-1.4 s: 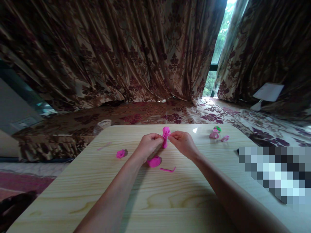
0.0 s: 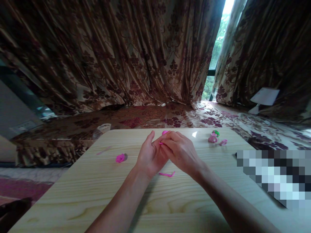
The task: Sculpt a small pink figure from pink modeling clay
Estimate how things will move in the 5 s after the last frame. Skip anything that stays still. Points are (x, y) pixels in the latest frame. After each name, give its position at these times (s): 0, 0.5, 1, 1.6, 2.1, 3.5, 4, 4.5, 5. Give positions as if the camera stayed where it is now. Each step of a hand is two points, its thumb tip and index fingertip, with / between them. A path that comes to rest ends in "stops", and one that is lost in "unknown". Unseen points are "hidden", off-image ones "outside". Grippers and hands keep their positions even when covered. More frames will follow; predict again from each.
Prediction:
small pink clay strand: (161, 144) hidden hidden (164, 166) (183, 131) (167, 125) (168, 127) (171, 129) (168, 127)
left hand: (157, 133)/(171, 133) (158, 153)/(170, 143) (153, 155)/(170, 144) (151, 158)/(168, 149) (149, 131)/(149, 129) (164, 139)/(165, 131) (165, 139)/(166, 131) stops
right hand: (164, 146)/(162, 146) (159, 164)/(159, 142) (146, 198)/(145, 158) (168, 156)/(164, 152) (183, 129)/(182, 130) (172, 127)/(169, 126) (174, 128)/(169, 127) (171, 130)/(168, 129) (171, 130)/(166, 126)

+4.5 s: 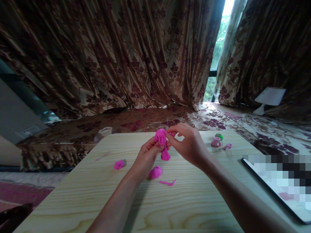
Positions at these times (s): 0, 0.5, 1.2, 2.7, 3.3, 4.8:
left hand: (166, 147)/(167, 136) (166, 147)/(167, 136) (161, 144)/(163, 137) (166, 148)/(169, 141) (169, 154)/(171, 148) (167, 153)/(167, 153)
right hand: (171, 136)/(167, 134) (170, 135)/(165, 131) (170, 137)/(163, 136) (170, 140)/(166, 130) (169, 138)/(164, 133) (176, 155)/(173, 152)

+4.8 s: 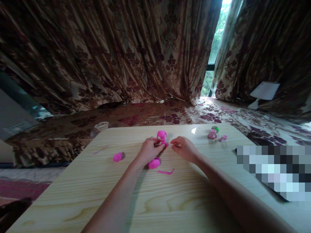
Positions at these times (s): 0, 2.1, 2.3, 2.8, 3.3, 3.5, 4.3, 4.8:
pink clay figure: (162, 138) hidden hidden (163, 137) (163, 137) (163, 137) (169, 137) (167, 137)
long pink clay strand: (166, 172) hidden hidden (176, 134) (178, 127) (180, 130) (175, 132) (173, 134)
left hand: (166, 145)/(165, 145) (148, 129)/(171, 127) (151, 130)/(172, 129) (155, 130)/(174, 131) (164, 130)/(177, 129) (155, 122)/(155, 118) (169, 135)/(171, 130) (167, 135)/(168, 129)
right hand: (174, 146)/(171, 144) (149, 147)/(152, 122) (155, 143)/(156, 122) (181, 122)/(177, 123) (181, 130)/(179, 130) (181, 132)/(178, 133) (176, 135)/(173, 133) (175, 136)/(172, 134)

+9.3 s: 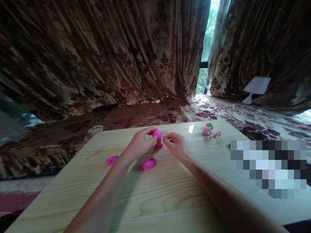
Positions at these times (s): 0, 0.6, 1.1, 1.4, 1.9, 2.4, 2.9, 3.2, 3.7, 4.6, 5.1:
pink clay figure: (158, 138) (158, 139) (158, 139) (158, 139) (156, 138) (156, 138) (156, 138) (156, 138) (156, 138) (140, 144) (136, 144)
long pink clay strand: (163, 137) (164, 137) (165, 137) (164, 136) (162, 136) (163, 140) (160, 137) (161, 139) (165, 115) (156, 121) (147, 126)
left hand: (158, 136)/(160, 131) (158, 136)/(160, 130) (157, 136)/(159, 129) (156, 134)/(157, 127) (162, 140)/(160, 138) (158, 141)/(160, 139) (156, 138)/(159, 136) (160, 142)/(162, 140) (157, 136)/(151, 131) (136, 134)/(144, 127) (133, 133)/(143, 131)
right hand: (164, 139)/(163, 141) (167, 138)/(164, 140) (170, 137)/(167, 139) (172, 134)/(170, 137) (166, 135)/(164, 136) (172, 141)/(163, 133) (164, 139)/(161, 141) (164, 139)/(161, 139) (169, 117)/(166, 117) (155, 123)/(154, 120) (150, 128)/(146, 127)

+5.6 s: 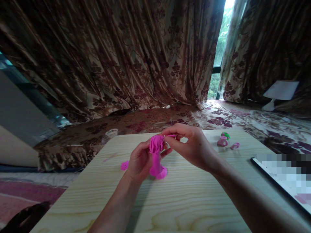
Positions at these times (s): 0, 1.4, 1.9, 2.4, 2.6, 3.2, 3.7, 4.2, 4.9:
pink clay figure: (156, 153) (156, 148) (164, 147) (170, 146) (170, 146) (168, 148) (167, 148) (166, 146) (168, 149)
left hand: (151, 141)/(159, 141) (151, 138)/(155, 134) (164, 142)/(161, 137) (172, 147)/(167, 140) (172, 147)/(164, 137) (170, 147)/(161, 134) (170, 148)/(161, 135) (163, 144)/(161, 137) (168, 147)/(169, 147)
right hand: (167, 139)/(161, 137) (170, 140)/(161, 137) (175, 146)/(172, 142) (175, 147)/(172, 147) (174, 147)/(172, 147) (174, 149)/(174, 147) (177, 149)/(176, 145) (168, 150)/(166, 142) (168, 153)/(167, 144)

